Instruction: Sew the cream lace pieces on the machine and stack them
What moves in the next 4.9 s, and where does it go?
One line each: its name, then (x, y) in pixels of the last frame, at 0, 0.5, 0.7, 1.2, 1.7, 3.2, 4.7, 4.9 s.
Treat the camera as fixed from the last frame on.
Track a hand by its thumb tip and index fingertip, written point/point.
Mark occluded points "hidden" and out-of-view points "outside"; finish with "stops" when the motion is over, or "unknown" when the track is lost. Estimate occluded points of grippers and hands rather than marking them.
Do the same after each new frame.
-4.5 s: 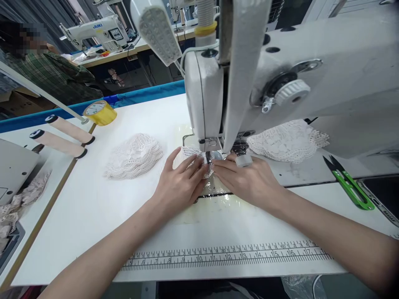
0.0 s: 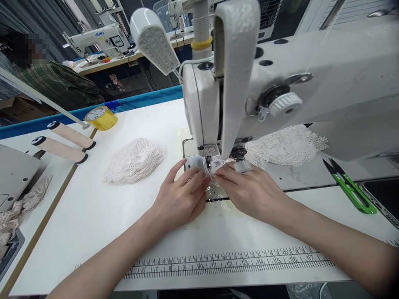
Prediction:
cream lace piece: (214, 169) (212, 167) (212, 166) (211, 165) (211, 164) (211, 222) (132, 159) (132, 160)
left hand: (204, 190)/(214, 181) (202, 183)/(211, 175) (202, 183)/(210, 175) (200, 179)/(207, 169) (200, 175)/(205, 165) (208, 256)/(214, 249) (116, 153)/(115, 145) (117, 154)/(119, 143)
right hand: (230, 177)/(218, 179) (230, 175)/(215, 171) (230, 175)/(215, 171) (232, 175)/(215, 173) (228, 175)/(214, 175) (219, 198)/(205, 205) (153, 143)/(143, 141) (161, 151)/(147, 144)

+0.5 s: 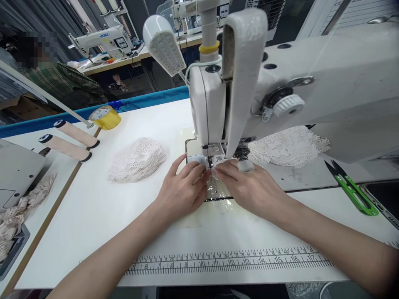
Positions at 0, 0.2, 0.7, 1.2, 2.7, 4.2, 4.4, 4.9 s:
cream lace piece: (215, 166) (214, 165) (214, 165) (213, 164) (214, 219) (135, 158) stops
cream lace piece: (287, 145) (287, 145) (287, 145) (287, 145) (287, 145) (287, 145) (287, 145) (277, 142)
left hand: (204, 182)/(213, 175) (204, 183)/(213, 174) (203, 178)/(210, 169) (202, 175)/(207, 165) (212, 251)/(218, 245) (120, 151)/(119, 144) (121, 152)/(123, 142) (167, 183)/(173, 167)
right hand: (233, 175)/(217, 171) (233, 174)/(217, 170) (234, 175)/(217, 172) (230, 175)/(216, 174) (222, 196)/(208, 203) (156, 143)/(146, 140) (164, 150)/(150, 143) (265, 163)/(262, 162)

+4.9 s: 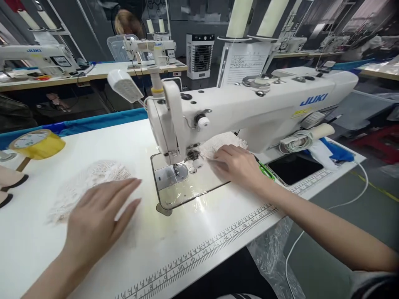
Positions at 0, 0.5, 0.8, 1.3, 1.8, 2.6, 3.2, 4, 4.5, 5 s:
cream lace piece: (219, 146) (219, 147) (221, 152) (187, 225) (187, 216) (186, 221) (190, 221) (188, 197) (190, 193) (191, 193)
left hand: (136, 198)/(141, 180) (169, 197)/(175, 190) (169, 195)/(175, 194) (178, 203)/(172, 205) (169, 202)/(164, 218) (171, 205)/(176, 202) (183, 204)/(177, 211) (184, 197)/(185, 183) (186, 195)/(183, 179) (187, 195)/(184, 179)
right hand: (215, 163)/(214, 162) (222, 155)/(222, 158) (213, 172)/(213, 176) (183, 202)/(178, 191) (190, 195)/(185, 195) (191, 206)/(181, 213) (184, 193)/(186, 199) (189, 182)/(186, 178) (191, 178)/(185, 173) (191, 178)/(185, 172)

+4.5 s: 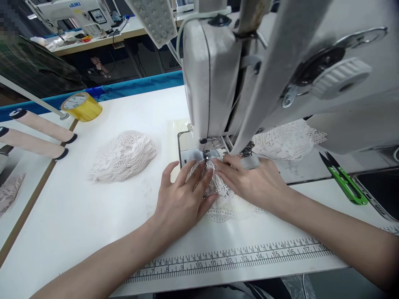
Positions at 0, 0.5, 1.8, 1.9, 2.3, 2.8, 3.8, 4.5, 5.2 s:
cream lace piece: (220, 188) (222, 188) (212, 172) (212, 172) (211, 171) (211, 171) (211, 171) (207, 160) (209, 168)
left hand: (215, 190)/(214, 169) (216, 190)/(214, 170) (205, 196)/(206, 188) (203, 192)/(205, 191) (201, 177)/(206, 176) (204, 181)/(196, 197) (202, 183)/(211, 172) (202, 166)/(206, 173) (207, 194)/(213, 179)
right hand: (224, 169)/(216, 161) (223, 169)/(216, 160) (230, 179)/(233, 189) (228, 182)/(229, 187) (230, 170)/(217, 170) (226, 173)/(214, 173) (224, 174)/(214, 177) (219, 162)/(216, 163) (223, 171)/(215, 176)

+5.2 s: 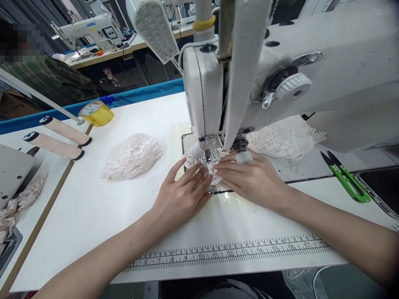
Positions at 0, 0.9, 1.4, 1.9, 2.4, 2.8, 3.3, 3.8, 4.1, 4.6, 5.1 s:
cream lace piece: (210, 166) (204, 158) (200, 152) (198, 149) (212, 183) (214, 181) (208, 179) (212, 182) (217, 185) (217, 183) (211, 171)
left hand: (209, 191)/(215, 177) (207, 184)/(212, 172) (209, 178)/(211, 165) (208, 177)/(209, 162) (202, 173)/(199, 171) (208, 181)/(211, 167) (202, 179)/(205, 162) (207, 179)/(209, 166) (211, 188)/(213, 168) (213, 190)/(213, 168) (207, 194)/(211, 191)
right hand: (223, 169)/(216, 174) (218, 171)/(214, 169) (217, 169)/(212, 162) (217, 169)/(212, 160) (226, 166)/(213, 166) (225, 170)/(218, 167) (217, 173)/(216, 163) (229, 168)/(218, 167) (229, 167)/(217, 164) (229, 167)/(217, 161) (223, 183)/(218, 179)

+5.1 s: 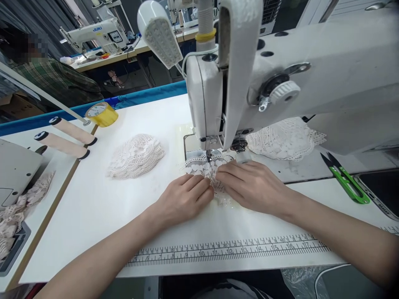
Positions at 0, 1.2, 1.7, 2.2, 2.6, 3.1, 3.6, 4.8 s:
cream lace piece: (212, 170) (207, 162) (208, 170) (215, 178) (213, 177) (211, 170) (208, 162) (203, 155)
left hand: (208, 192)/(212, 190) (211, 165)/(208, 161) (203, 171)/(211, 169) (205, 187)/(215, 174) (205, 184)/(214, 173) (203, 181)/(213, 172) (204, 178)/(212, 169) (209, 183)/(210, 171)
right hand: (223, 182)/(219, 178) (220, 153)/(225, 157) (224, 166)/(219, 170) (228, 181)/(219, 188) (229, 181)/(218, 184) (226, 175)/(217, 178) (224, 172)/(215, 174) (229, 168)/(215, 170)

